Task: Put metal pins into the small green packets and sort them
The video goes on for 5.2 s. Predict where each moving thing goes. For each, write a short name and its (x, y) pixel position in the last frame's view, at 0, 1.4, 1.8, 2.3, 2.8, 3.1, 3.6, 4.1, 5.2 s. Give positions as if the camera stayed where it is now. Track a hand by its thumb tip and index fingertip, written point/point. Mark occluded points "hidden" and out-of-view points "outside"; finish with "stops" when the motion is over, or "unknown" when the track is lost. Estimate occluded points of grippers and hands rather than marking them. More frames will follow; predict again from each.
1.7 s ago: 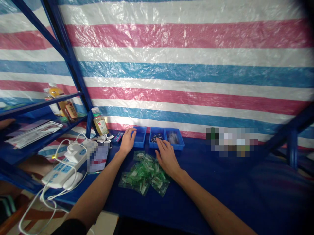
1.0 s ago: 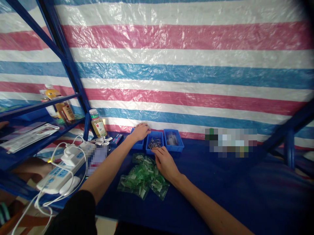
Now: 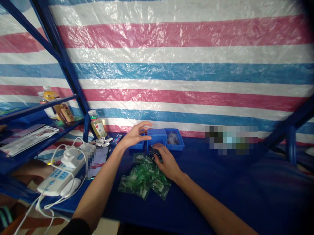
bunch of metal pins: (155, 153) (152, 157) (150, 159) (150, 160) (150, 159) (153, 159) stops
left hand: (152, 139)/(152, 127) (151, 145)/(151, 129) (151, 138)/(150, 126) (149, 122)/(150, 123) (148, 128)/(150, 128) (147, 132)/(148, 129) (149, 130)/(150, 125) (167, 130)/(165, 131) (177, 132)/(174, 128)
right hand: (157, 155)/(151, 148) (149, 162)/(147, 150) (148, 166)/(145, 155) (148, 166)/(146, 155) (149, 165)/(146, 154) (151, 159)/(148, 154) (169, 146)/(165, 142) (169, 147)/(165, 148) (164, 144)/(166, 139)

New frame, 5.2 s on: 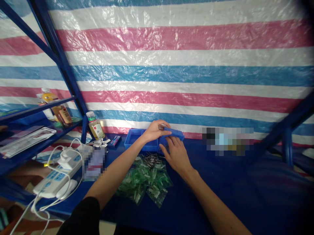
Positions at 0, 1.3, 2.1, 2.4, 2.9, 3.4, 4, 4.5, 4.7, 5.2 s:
blue plastic tray: (171, 136) (171, 138) (166, 141) stops
small clear packet: hidden hidden hidden hidden (176, 161) (168, 154) (156, 156) (159, 153) (157, 154) (155, 157)
left hand: (173, 134)/(171, 130) (169, 123)/(168, 125) (139, 145)/(141, 143) (142, 155)/(143, 155) (140, 153)/(141, 155) (145, 152)/(148, 148) (154, 158)/(155, 153) (154, 160)/(157, 157) (154, 159)/(156, 158) (153, 158)/(153, 159)
right hand: (161, 146)/(163, 140) (179, 139)/(179, 134) (174, 141)/(173, 139) (174, 154)/(170, 152) (174, 159)/(171, 157) (170, 151)/(172, 153) (157, 160)/(157, 162) (159, 156)/(162, 153) (158, 158)/(160, 157) (157, 159)/(156, 161)

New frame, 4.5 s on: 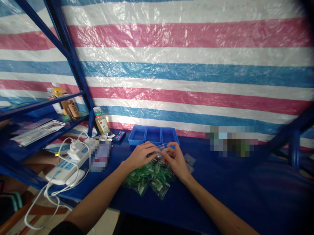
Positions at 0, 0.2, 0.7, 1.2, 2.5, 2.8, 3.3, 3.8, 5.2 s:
small clear packet: (162, 148) (161, 150) (158, 153) (158, 153) (158, 151) (158, 150) (158, 152) (156, 152) (167, 134)
left hand: (157, 155)/(161, 153) (158, 154)/(160, 153) (157, 153)/(157, 154) (157, 155)/(159, 155) (153, 152)/(154, 152) (152, 151)/(154, 146) (154, 153)/(154, 153) (152, 152)/(154, 148) (150, 149)/(153, 149)
right hand: (163, 151)/(166, 148) (161, 153)/(163, 153) (160, 154)/(160, 157) (161, 154)/(159, 154) (163, 153)/(163, 153) (165, 153)/(162, 151) (161, 152)/(160, 156) (161, 153)/(159, 150) (175, 145)/(172, 147)

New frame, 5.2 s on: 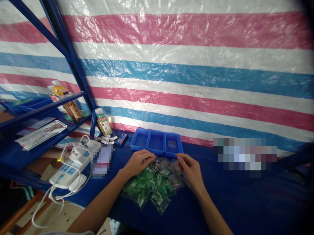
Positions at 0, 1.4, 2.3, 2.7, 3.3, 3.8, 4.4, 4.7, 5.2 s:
small clear packet: hidden (191, 172) (176, 165) (163, 164) (159, 164) (160, 164) (162, 164) (172, 160) (173, 144)
left hand: (153, 159)/(156, 159) (152, 158)/(155, 158) (153, 160)/(156, 159) (158, 168)/(162, 168) (156, 164)/(155, 164) (157, 165)/(159, 165) (157, 165)/(158, 167) (152, 158)/(155, 156) (152, 158)/(155, 155)
right hand: (180, 157)/(176, 156) (191, 172)/(193, 170) (179, 161)/(181, 163) (163, 166)/(165, 164) (162, 169)/(161, 164) (165, 170)/(161, 168) (167, 167)/(165, 167) (177, 160)/(175, 157) (174, 161)/(172, 161)

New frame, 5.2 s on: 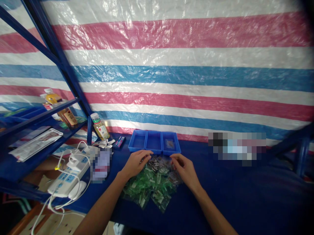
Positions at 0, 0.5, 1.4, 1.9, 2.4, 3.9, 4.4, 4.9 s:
small green packet: hidden (167, 181) (160, 163) (160, 164) (158, 165) (160, 164) stops
left hand: (150, 158)/(153, 155) (151, 158)/(154, 156) (153, 162)/(157, 163) (153, 162)/(157, 162) (155, 164)/(155, 162) (153, 163)/(160, 162) (156, 164)/(158, 164) (154, 163)/(160, 161)
right hand: (172, 159)/(170, 159) (164, 193)/(162, 179) (165, 161)/(165, 163) (164, 162)/(162, 162) (160, 167)/(158, 164) (163, 164)/(165, 158) (161, 166)/(159, 165) (164, 163)/(165, 161)

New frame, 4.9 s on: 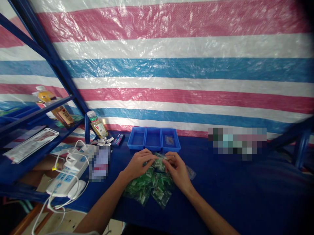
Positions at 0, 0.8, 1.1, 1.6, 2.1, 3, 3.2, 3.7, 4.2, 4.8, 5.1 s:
right hand: (164, 160)/(165, 158) (160, 163)/(164, 164) (164, 159)/(167, 161) (164, 160)/(163, 161) (160, 164)/(160, 161) (162, 162)/(162, 163) (162, 161)/(162, 163) (166, 159)/(162, 158) (163, 161)/(162, 163) (165, 158)/(164, 156) (166, 158)/(164, 157)

